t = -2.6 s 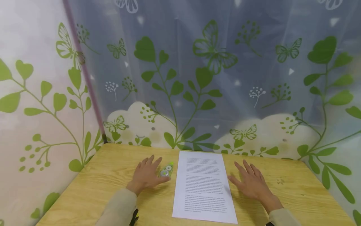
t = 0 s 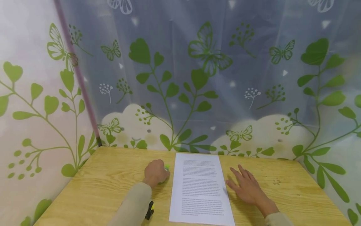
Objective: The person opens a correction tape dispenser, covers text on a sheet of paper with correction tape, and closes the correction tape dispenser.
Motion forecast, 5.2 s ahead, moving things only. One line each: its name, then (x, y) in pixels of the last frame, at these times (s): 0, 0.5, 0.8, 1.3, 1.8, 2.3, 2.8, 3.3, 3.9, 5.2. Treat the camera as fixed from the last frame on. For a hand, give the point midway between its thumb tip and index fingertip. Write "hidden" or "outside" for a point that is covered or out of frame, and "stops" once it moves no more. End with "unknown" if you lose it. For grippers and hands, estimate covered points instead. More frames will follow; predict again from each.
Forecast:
green and clear correction tape dispenser: (167, 168) (163, 168) (163, 165) (168, 162) (172, 161) (176, 163) (183, 165) (193, 167) (201, 169) (202, 169)
left hand: (165, 170) (164, 163) (164, 160) (168, 151) (168, 152) (171, 154) (178, 159) (187, 163) (194, 165) (190, 159)

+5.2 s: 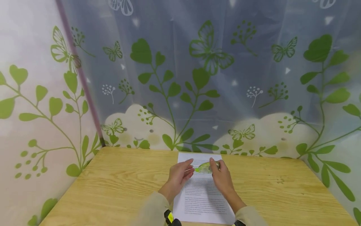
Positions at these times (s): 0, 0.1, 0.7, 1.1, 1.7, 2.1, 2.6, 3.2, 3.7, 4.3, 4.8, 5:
green and clear correction tape dispenser: (204, 168) (205, 168) (207, 170) (208, 171) (207, 173) (208, 173) (213, 170) (217, 172) (219, 173) (224, 167) (207, 162) (199, 161)
left hand: (193, 159) (193, 159) (199, 171) (199, 176) (203, 177) (205, 176) (187, 165) (183, 169) (184, 172) stops
right hand: (210, 160) (212, 160) (213, 161) (213, 163) (213, 164) (214, 165) (217, 161) (222, 163) (223, 164) (227, 160) (208, 155) (199, 154)

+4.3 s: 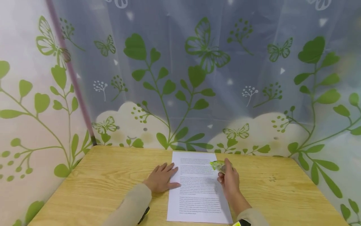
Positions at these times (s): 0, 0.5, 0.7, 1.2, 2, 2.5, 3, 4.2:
green and clear correction tape dispenser: (218, 166) (201, 161) (194, 160) (190, 160) stops
right hand: (222, 159) (203, 154) (194, 153) (189, 154) stops

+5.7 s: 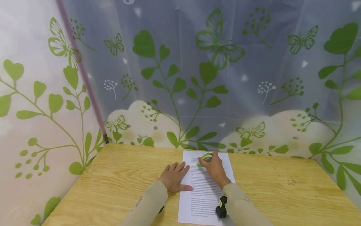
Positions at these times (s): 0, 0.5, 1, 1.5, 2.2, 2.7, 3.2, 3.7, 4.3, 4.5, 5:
green and clear correction tape dispenser: (206, 159) (208, 159) (209, 159) (211, 159) (214, 160) (217, 160) (218, 160) (220, 160) (222, 160) (223, 160) (225, 160)
right hand: (203, 154) (205, 154) (206, 154) (208, 154) (211, 155) (213, 155) (215, 155) (216, 156) (219, 156) (219, 156) (222, 155)

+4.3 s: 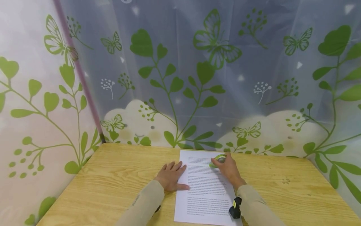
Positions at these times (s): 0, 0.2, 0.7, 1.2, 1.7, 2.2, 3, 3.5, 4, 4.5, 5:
green and clear correction tape dispenser: (219, 159) (220, 159) (222, 160) (223, 160) (225, 160) (227, 160) (231, 160) (231, 160) (236, 161) (217, 158) (199, 159)
right hand: (216, 155) (216, 155) (218, 155) (221, 153) (223, 153) (224, 154) (227, 154) (227, 154) (233, 154) (217, 151) (196, 153)

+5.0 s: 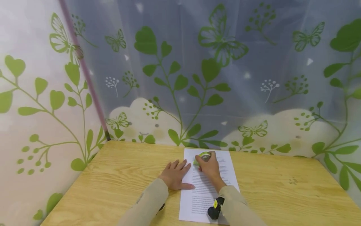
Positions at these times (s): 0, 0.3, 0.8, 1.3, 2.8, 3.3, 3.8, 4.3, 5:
green and clear correction tape dispenser: (203, 158) (203, 158) (202, 157) (202, 158) (206, 157) (208, 159) (210, 158) (211, 159) (214, 159)
right hand: (200, 152) (200, 152) (199, 153) (199, 152) (204, 154) (205, 154) (207, 154) (208, 155) (211, 155)

